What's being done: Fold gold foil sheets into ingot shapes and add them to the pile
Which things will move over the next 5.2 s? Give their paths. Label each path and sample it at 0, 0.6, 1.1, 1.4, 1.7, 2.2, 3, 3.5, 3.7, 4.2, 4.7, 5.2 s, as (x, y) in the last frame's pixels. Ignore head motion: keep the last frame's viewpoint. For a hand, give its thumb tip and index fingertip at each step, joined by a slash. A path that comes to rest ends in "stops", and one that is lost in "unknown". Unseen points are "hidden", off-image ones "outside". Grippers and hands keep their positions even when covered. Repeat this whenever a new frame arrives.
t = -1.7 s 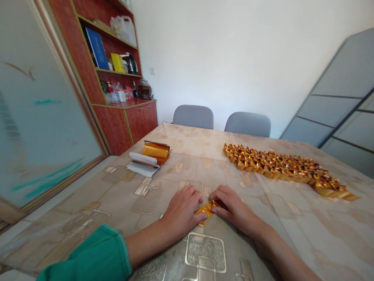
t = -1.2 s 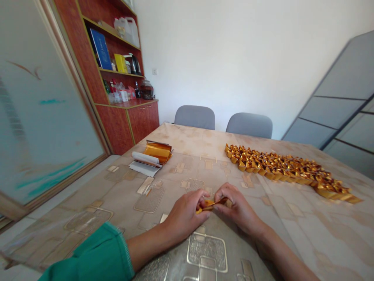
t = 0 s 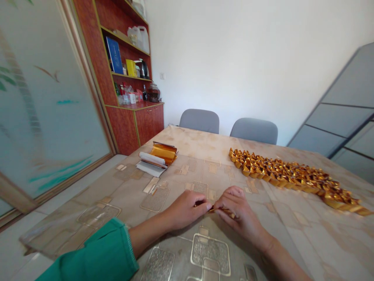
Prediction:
gold foil sheet: (212, 209) (218, 206) (216, 210) (216, 210) (214, 208) (215, 208) (215, 201) (213, 192) (214, 199) (210, 204) (211, 198) (213, 199)
left hand: (209, 207)/(207, 214) (209, 206)/(208, 214) (212, 211)/(208, 219) (209, 209)/(207, 216) (210, 210)/(209, 215) (207, 209)/(215, 215) (212, 199)/(210, 197) (213, 196)/(209, 194) (216, 202)/(212, 194) (214, 198)/(207, 199) (210, 191)/(208, 189) (207, 196)/(209, 192)
right hand: (215, 209)/(215, 214) (228, 197)/(227, 196) (216, 209)/(217, 215) (225, 203)/(223, 210) (212, 211)/(213, 214) (222, 204)/(224, 213) (225, 197)/(221, 185) (215, 200)/(216, 204) (218, 199)/(220, 204) (213, 201)/(216, 211) (217, 198)/(218, 206) (221, 203)/(220, 209)

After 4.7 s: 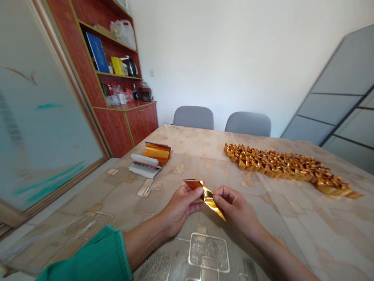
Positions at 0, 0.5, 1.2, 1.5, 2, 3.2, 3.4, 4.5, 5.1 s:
gold foil sheet: (207, 196) (209, 197) (210, 193) (209, 195) (213, 203) (205, 196) (206, 197) (203, 192) (203, 193)
left hand: (205, 190)/(204, 187) (203, 194)/(204, 190) (207, 198)/(204, 179) (210, 201)/(208, 202) (213, 209)/(213, 213) (204, 196)/(202, 192) (205, 196)/(202, 192) (208, 197)/(203, 195) (205, 195)/(199, 194)
right hand: (213, 195)/(215, 203) (218, 200)/(217, 206) (218, 194)/(217, 201) (214, 197)/(214, 202) (217, 195)/(217, 202) (216, 207)/(206, 204) (215, 212)/(206, 206) (212, 198)/(211, 202) (213, 205)/(210, 209)

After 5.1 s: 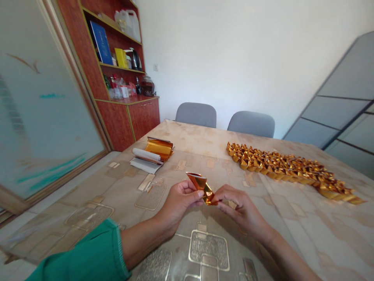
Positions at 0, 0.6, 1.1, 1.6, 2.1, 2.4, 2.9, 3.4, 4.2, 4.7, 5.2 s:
left hand: (208, 193)/(201, 191) (213, 201)/(209, 194) (214, 199)/(209, 194) (214, 198)/(208, 192) (210, 195)/(205, 190) (212, 200)/(203, 194) (212, 199)/(206, 195) (213, 199)/(208, 196) (201, 185)/(193, 177) (208, 192)/(209, 193) (211, 194)/(209, 196)
right hand: (215, 203)/(212, 207) (212, 201)/(214, 207) (211, 199)/(215, 204) (210, 197)/(215, 196) (214, 195)/(218, 199) (212, 196)/(216, 199) (215, 193)/(215, 202) (213, 195)/(215, 204) (217, 195)/(221, 205) stops

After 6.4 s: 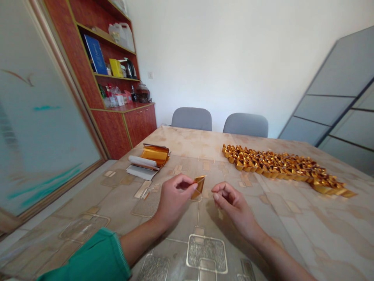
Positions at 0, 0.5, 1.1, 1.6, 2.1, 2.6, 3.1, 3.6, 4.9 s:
gold foil sheet: (198, 187) (205, 203) (205, 197) (208, 201) (207, 199) (206, 198) (206, 196) (205, 195) (206, 198)
left hand: (197, 185)/(195, 188) (202, 195)/(198, 196) (208, 201)/(198, 204) (211, 205)/(205, 205) (210, 203)/(205, 203) (210, 202)/(205, 203) (210, 202)/(204, 201) (208, 200)/(200, 200) (208, 203)/(205, 200)
right hand: (214, 193)/(214, 196) (209, 210)/(202, 207) (209, 199)/(213, 205) (210, 204)/(217, 209) (210, 201)/(214, 208) (210, 198)/(215, 208) (209, 199)/(211, 204) (208, 200)/(211, 196) (208, 201)/(215, 207)

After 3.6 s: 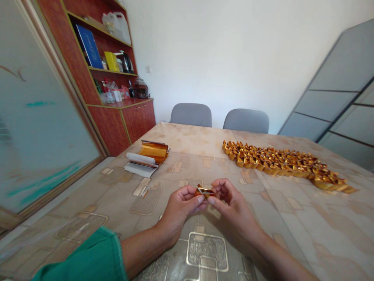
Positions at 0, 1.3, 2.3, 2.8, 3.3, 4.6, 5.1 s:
gold foil sheet: (205, 193) (206, 196) (208, 192) (208, 198) (211, 208) (210, 214) (209, 210)
right hand: (208, 197)/(211, 193) (208, 199)/(215, 205) (208, 196)/(214, 202) (221, 190)/(210, 200) (216, 199)/(214, 215) (215, 209)/(215, 213) (212, 206)/(213, 209)

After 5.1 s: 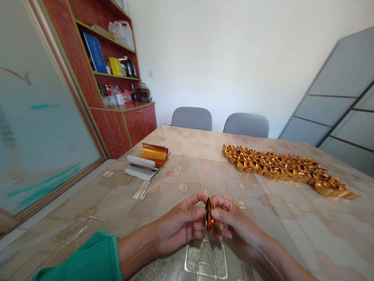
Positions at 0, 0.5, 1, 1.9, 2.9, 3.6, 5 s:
gold foil sheet: (209, 215) (208, 214) (209, 217) (205, 212) (207, 210) (207, 210) (209, 196)
left hand: (205, 210)/(206, 203) (206, 211)/(206, 209) (207, 213)/(206, 212) (209, 210)/(200, 207) (205, 206)/(203, 204) (204, 205)/(203, 204) (201, 197)/(204, 191)
right hand: (212, 211)/(213, 214) (217, 203)/(213, 216) (213, 208)/(213, 213) (211, 208)/(210, 212) (212, 205)/(208, 210) (212, 206)/(208, 211) (216, 202)/(211, 198)

